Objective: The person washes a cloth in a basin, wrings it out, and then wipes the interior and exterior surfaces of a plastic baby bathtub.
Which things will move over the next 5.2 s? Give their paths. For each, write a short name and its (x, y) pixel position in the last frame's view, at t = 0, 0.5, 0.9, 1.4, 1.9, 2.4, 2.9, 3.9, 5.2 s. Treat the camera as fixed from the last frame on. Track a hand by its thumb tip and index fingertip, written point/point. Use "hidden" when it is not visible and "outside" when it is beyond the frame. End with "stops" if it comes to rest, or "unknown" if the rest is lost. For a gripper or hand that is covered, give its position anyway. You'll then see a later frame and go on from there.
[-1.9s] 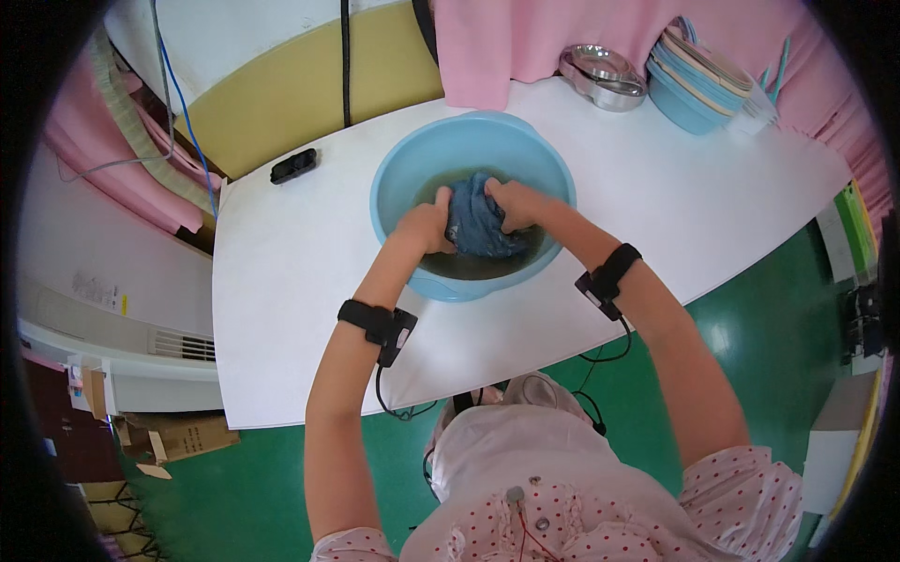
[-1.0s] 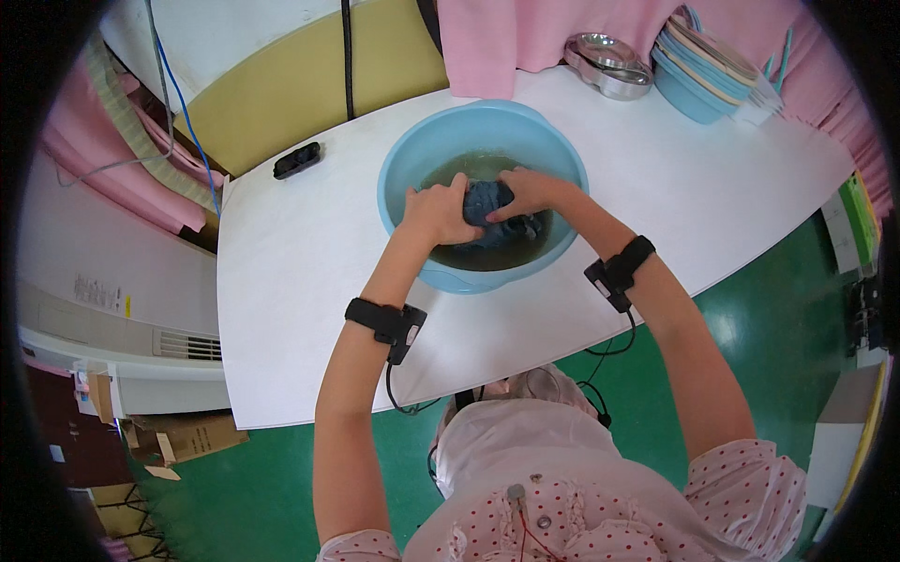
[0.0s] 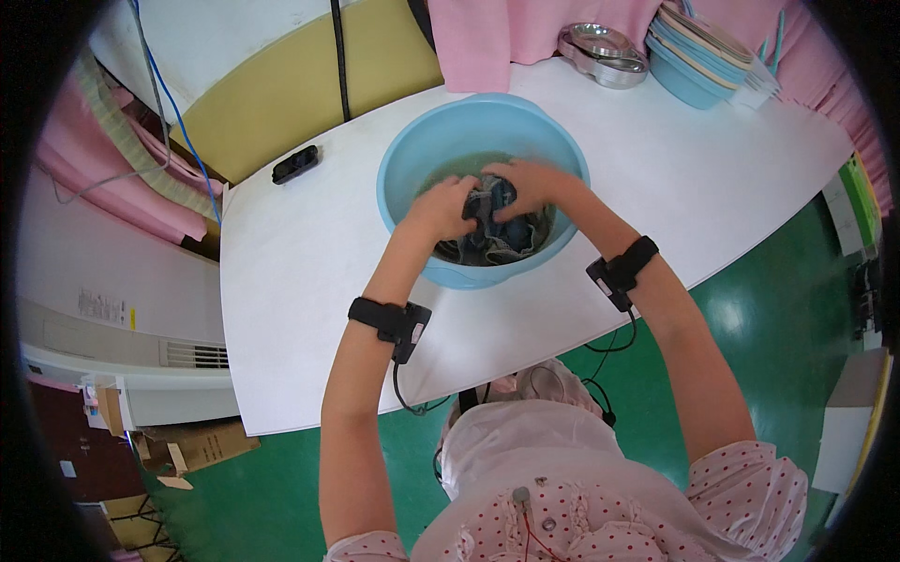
gray and blue printed cloth: (491, 219) (487, 193) (478, 204) (483, 210) (481, 208) (494, 217) (472, 168) (502, 135) (473, 144)
left hand: (472, 226)/(473, 188) (436, 176)/(448, 148) (443, 228)/(446, 208) (469, 242)/(477, 230) (466, 226)/(458, 221) (477, 229)/(470, 209) (460, 101)/(460, 98) (487, 44)/(487, 45) (365, 115)/(368, 97)
right hand: (503, 214)/(487, 172) (524, 182)/(500, 167) (502, 222)/(503, 198) (510, 232)/(494, 221) (501, 219)/(498, 195) (503, 202)/(497, 194) (493, 116)/(489, 113) (473, 111)/(476, 82) (542, 77)/(529, 84)

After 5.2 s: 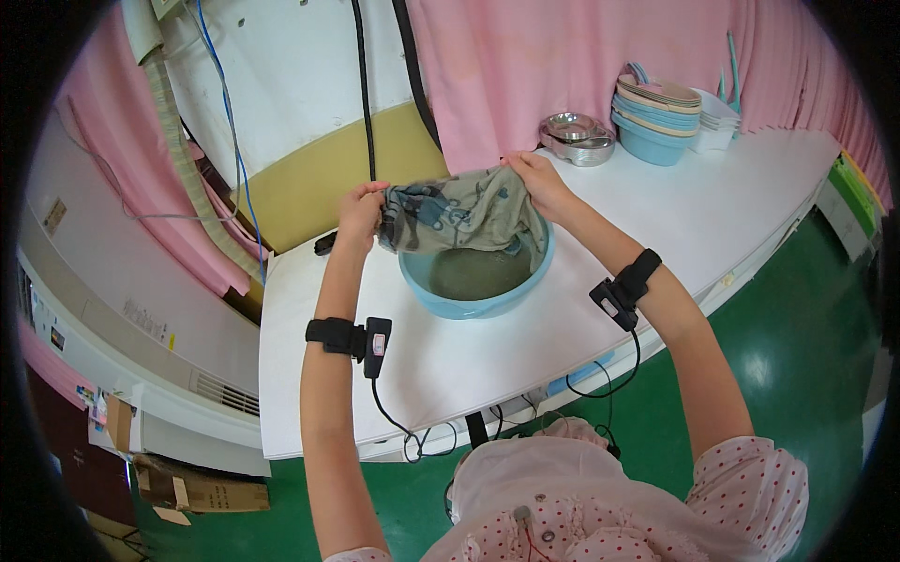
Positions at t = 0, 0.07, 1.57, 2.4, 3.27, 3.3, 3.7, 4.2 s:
gray and blue printed cloth: (461, 214) (465, 220) (470, 218) (464, 223) (462, 203) (461, 204) (457, 172) (455, 198)
left hand: (382, 197)/(385, 184) (393, 197)/(390, 183) (437, 152)/(442, 154) (415, 154)/(421, 159) (401, 148)/(402, 148) (400, 149)/(400, 148) (413, 189)/(410, 177) (449, 221)/(436, 208)
right hand: (503, 153)/(495, 162) (501, 153)/(496, 157) (500, 172)/(505, 149) (447, 224)/(452, 199) (456, 243)/(458, 213) (456, 239)/(458, 213) (472, 192)/(463, 167) (471, 204)/(458, 191)

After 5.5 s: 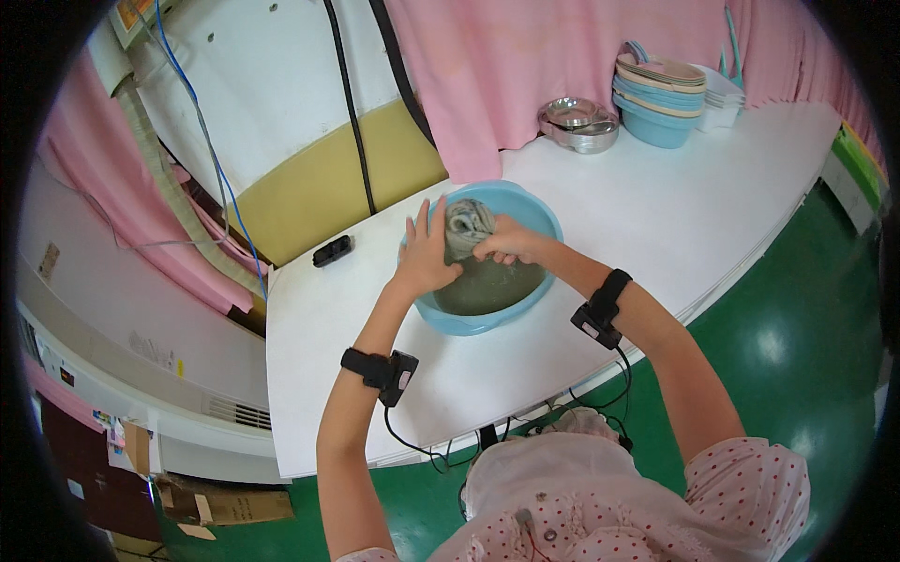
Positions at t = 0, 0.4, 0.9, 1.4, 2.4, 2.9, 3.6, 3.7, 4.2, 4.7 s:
gray and blue printed cloth: (468, 226) (477, 261) (480, 260) (483, 258) (473, 235) (491, 250) (486, 252) (487, 251) (483, 225) (491, 242)
left hand: (458, 263)/(443, 200) (467, 280)/(475, 230) (471, 273)/(471, 252) (475, 269)/(474, 236) (474, 272)/(465, 204) (470, 241)/(493, 222) (468, 263)/(470, 246) (467, 262)/(469, 248) (473, 242)/(491, 190) (474, 236)/(498, 214)
right hand: (474, 260)/(474, 243) (483, 281)/(484, 265) (495, 272)/(493, 259) (494, 267)/(491, 247) (490, 254)/(489, 232) (480, 277)/(483, 265) (493, 271)/(497, 256) (493, 269)/(496, 255) (493, 246)/(498, 237) (492, 282)/(506, 264)

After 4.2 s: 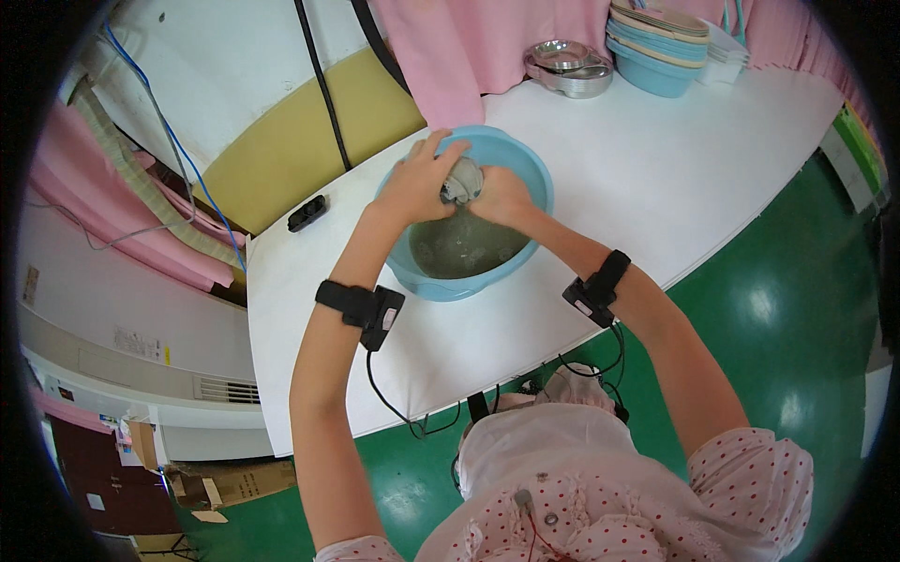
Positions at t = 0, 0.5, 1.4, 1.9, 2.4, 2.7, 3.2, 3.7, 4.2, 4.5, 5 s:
gray and blue printed cloth: (461, 181) (470, 200) (465, 200) (464, 196) (450, 185) (514, 166) (732, 247) (777, 361) (731, 436) (729, 467) (752, 487)
left hand: (450, 200)/(467, 144) (451, 194)/(476, 171) (442, 216)/(450, 187) (442, 213)/(449, 184) (434, 204)/(441, 157) (481, 150)/(508, 127) (747, 239)/(739, 227) (773, 339)/(784, 349) (726, 422)/(735, 429) (721, 460)/(729, 470) (755, 477)/(756, 479)
right hand: (473, 203)/(478, 193) (471, 243)/(486, 223) (462, 225)/(476, 211) (462, 224)/(476, 207) (452, 206)/(456, 155) (525, 161)/(525, 144) (741, 249)/(746, 253) (779, 367)/(778, 380) (740, 435)/(739, 442) (733, 473)/(729, 480) (766, 487)/(765, 492)

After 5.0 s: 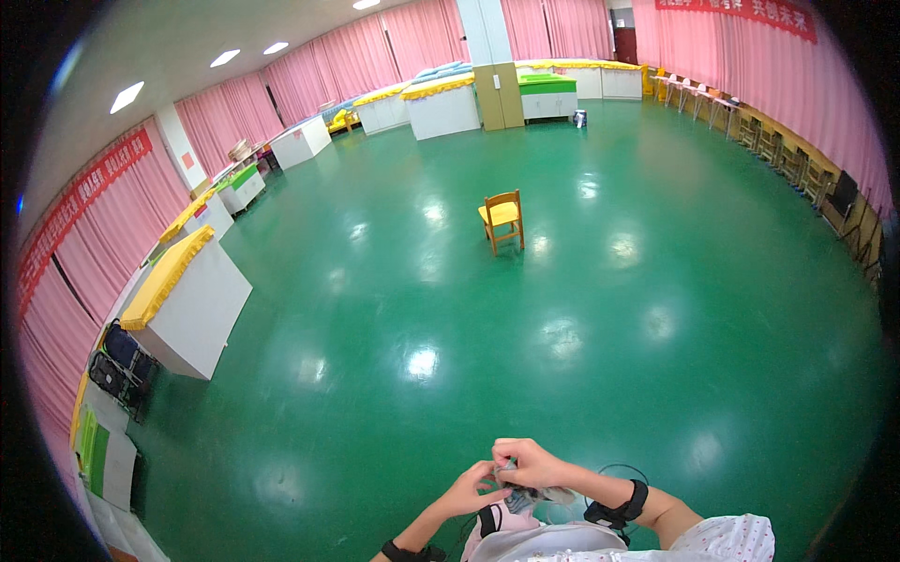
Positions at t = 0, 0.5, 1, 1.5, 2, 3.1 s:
gray and blue printed cloth: (523, 490) (463, 301) (445, 197) (404, 168) (396, 136) (379, 135)
left hand: (503, 487)/(502, 465) (462, 294)/(463, 294) (442, 195)/(443, 201) (391, 166)/(392, 170) (394, 131)/(392, 131) (373, 138)/(374, 135)
right hand: (499, 468)/(507, 459) (487, 276)/(489, 271) (467, 191)/(468, 188) (422, 162)/(420, 160) (411, 133)/(412, 131) (387, 132)/(386, 133)

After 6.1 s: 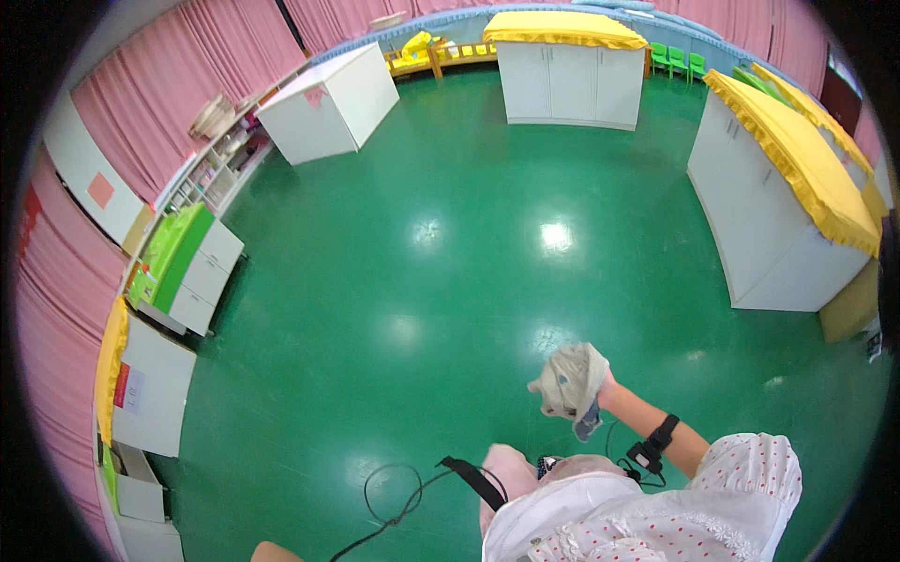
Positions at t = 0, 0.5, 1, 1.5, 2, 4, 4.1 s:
gray and blue printed cloth: (572, 385) (479, 220) (467, 138) (451, 90) (449, 68) (422, 23) (421, 23)
right hand: (578, 345)/(554, 353) (481, 211)/(476, 209) (474, 124)/(466, 130) (463, 79)/(456, 83) (462, 59)/(455, 62) (427, 17)/(425, 19) (426, 18)/(424, 19)

